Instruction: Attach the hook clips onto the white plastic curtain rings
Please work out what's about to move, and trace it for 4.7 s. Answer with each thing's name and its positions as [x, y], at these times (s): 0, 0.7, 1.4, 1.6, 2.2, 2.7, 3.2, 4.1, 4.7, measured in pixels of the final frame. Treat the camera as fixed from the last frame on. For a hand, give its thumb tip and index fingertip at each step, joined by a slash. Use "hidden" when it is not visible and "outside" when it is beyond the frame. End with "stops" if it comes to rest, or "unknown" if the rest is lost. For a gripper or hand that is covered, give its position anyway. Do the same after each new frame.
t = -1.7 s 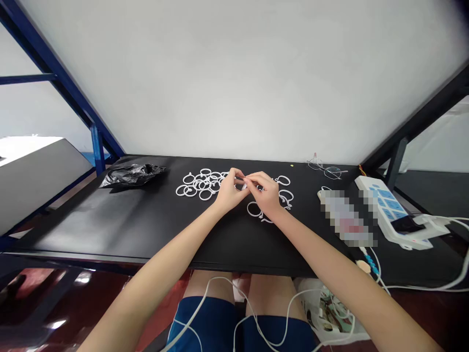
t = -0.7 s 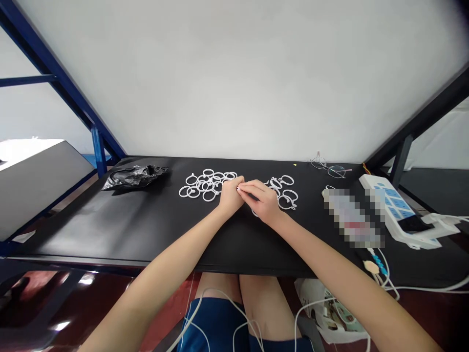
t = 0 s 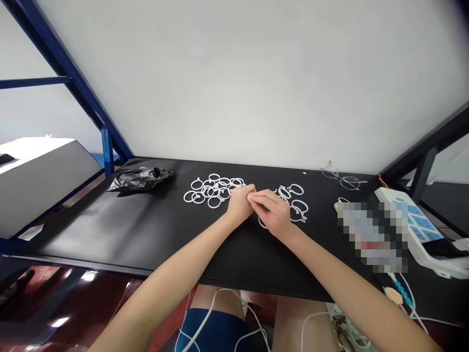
white plastic curtain ring: [264, 221] [264, 221] [264, 221] [264, 221] [264, 219] [262, 211] [270, 195] [261, 193] [260, 191]
left hand: [252, 197]/[249, 201] [251, 196]/[249, 200] [251, 191]/[255, 194] [249, 189]/[248, 192] [248, 190]/[245, 192] [253, 187]/[251, 191] [268, 203]/[270, 194] [261, 197]/[261, 177] [257, 194]/[263, 176]
right hand: [253, 201]/[246, 199] [251, 202]/[246, 202] [255, 200]/[247, 200] [259, 199]/[249, 201] [263, 210]/[258, 209] [261, 205]/[259, 207] [276, 188]/[271, 188] [262, 195]/[255, 180] [260, 194]/[252, 180]

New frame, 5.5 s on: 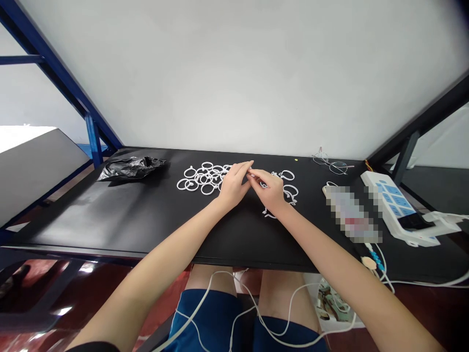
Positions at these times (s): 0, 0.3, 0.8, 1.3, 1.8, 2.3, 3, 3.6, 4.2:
left hand: [252, 176]/[255, 162] [257, 179]/[257, 166] [256, 181]/[258, 174] [260, 184]/[253, 185] [257, 183]/[250, 186] stops
right hand: [251, 177]/[246, 172] [252, 176]/[248, 173] [252, 176]/[250, 177] [250, 177]/[254, 185] [247, 181]/[258, 185] stops

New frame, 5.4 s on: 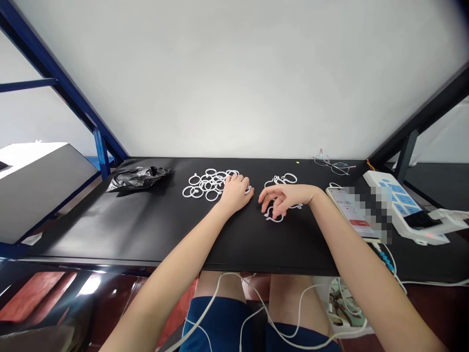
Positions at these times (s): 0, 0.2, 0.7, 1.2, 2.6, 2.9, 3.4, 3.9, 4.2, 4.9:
white plastic curtain ring: [275, 214] [265, 211] [255, 199] hidden [252, 183] [251, 185] [249, 187] [248, 187] [248, 187] hidden
left hand: [252, 188]/[247, 188] [251, 189]/[246, 187] [249, 184]/[246, 184] [261, 185]/[261, 185] [258, 181]/[253, 171] [256, 184]/[254, 166] [252, 186]/[251, 186] stops
right hand: [275, 214]/[262, 204] [261, 214]/[255, 203] [253, 194]/[250, 193] [260, 178]/[257, 182] [258, 178]/[251, 173] [253, 183]/[246, 178] [251, 185]/[248, 181] stops

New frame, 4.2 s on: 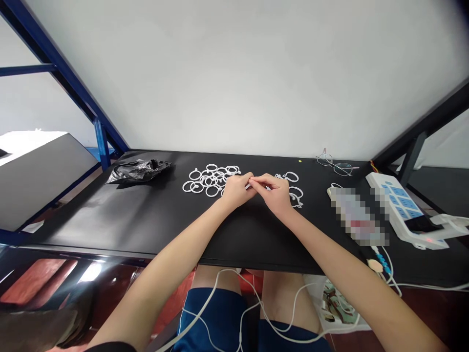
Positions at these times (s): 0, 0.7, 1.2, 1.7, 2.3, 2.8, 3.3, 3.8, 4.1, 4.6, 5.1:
white plastic curtain ring: hidden hidden hidden hidden hidden hidden hidden [279, 179] [276, 180] [263, 185] [263, 185]
right hand: [252, 182]/[250, 182] [252, 181]/[250, 180] [264, 174]/[265, 164] [266, 179]/[264, 176] [270, 180]/[264, 177] [273, 181]/[264, 176] [274, 179]/[265, 175] [277, 173]/[268, 173] [272, 174]/[263, 175] [266, 177]/[259, 179] [262, 183]/[256, 182]

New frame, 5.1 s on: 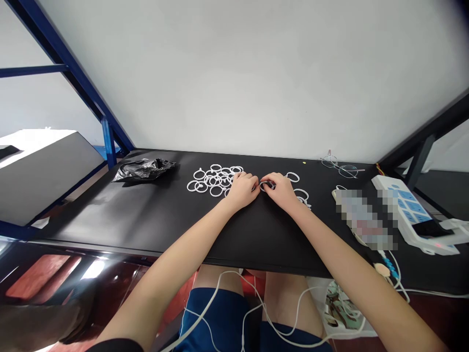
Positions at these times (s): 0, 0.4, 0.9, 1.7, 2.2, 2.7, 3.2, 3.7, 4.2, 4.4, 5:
white plastic curtain ring: [267, 186] [268, 186] [269, 184] [274, 176] [278, 176] [278, 180] [277, 183] [274, 179] [274, 178] [271, 176] [267, 173]
right hand: [266, 184]/[260, 183] [263, 186]/[259, 185] [265, 187]/[259, 181] [276, 166]/[276, 165] [272, 173]/[275, 166] [271, 173]/[277, 169] [270, 173]/[281, 177] [270, 171]/[269, 167] [273, 169]/[271, 166] [273, 167]/[271, 166] [270, 172]/[270, 166]

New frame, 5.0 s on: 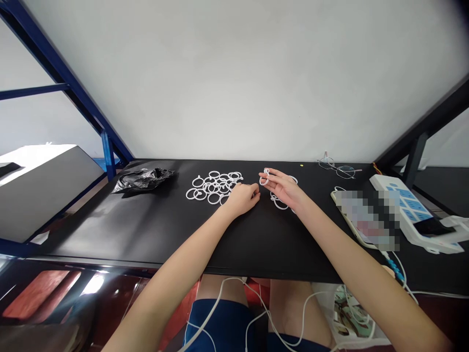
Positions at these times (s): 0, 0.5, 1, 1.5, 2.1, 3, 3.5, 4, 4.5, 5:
left hand: [258, 194]/[257, 196] [258, 193]/[256, 196] [258, 193]/[256, 196] [257, 193]/[256, 196] [257, 193]/[256, 196] [257, 192]/[256, 195] [256, 189]/[259, 188] [267, 187]/[263, 180] [268, 190]/[264, 182] [268, 192]/[262, 184]
right hand: [267, 176]/[267, 170] [265, 177]/[267, 174] [264, 177]/[266, 175] [265, 177]/[265, 175] [263, 178]/[262, 175] [268, 173]/[268, 175] [266, 175]/[267, 178] [266, 175]/[268, 175] [264, 177]/[265, 176] [263, 180]/[262, 179]

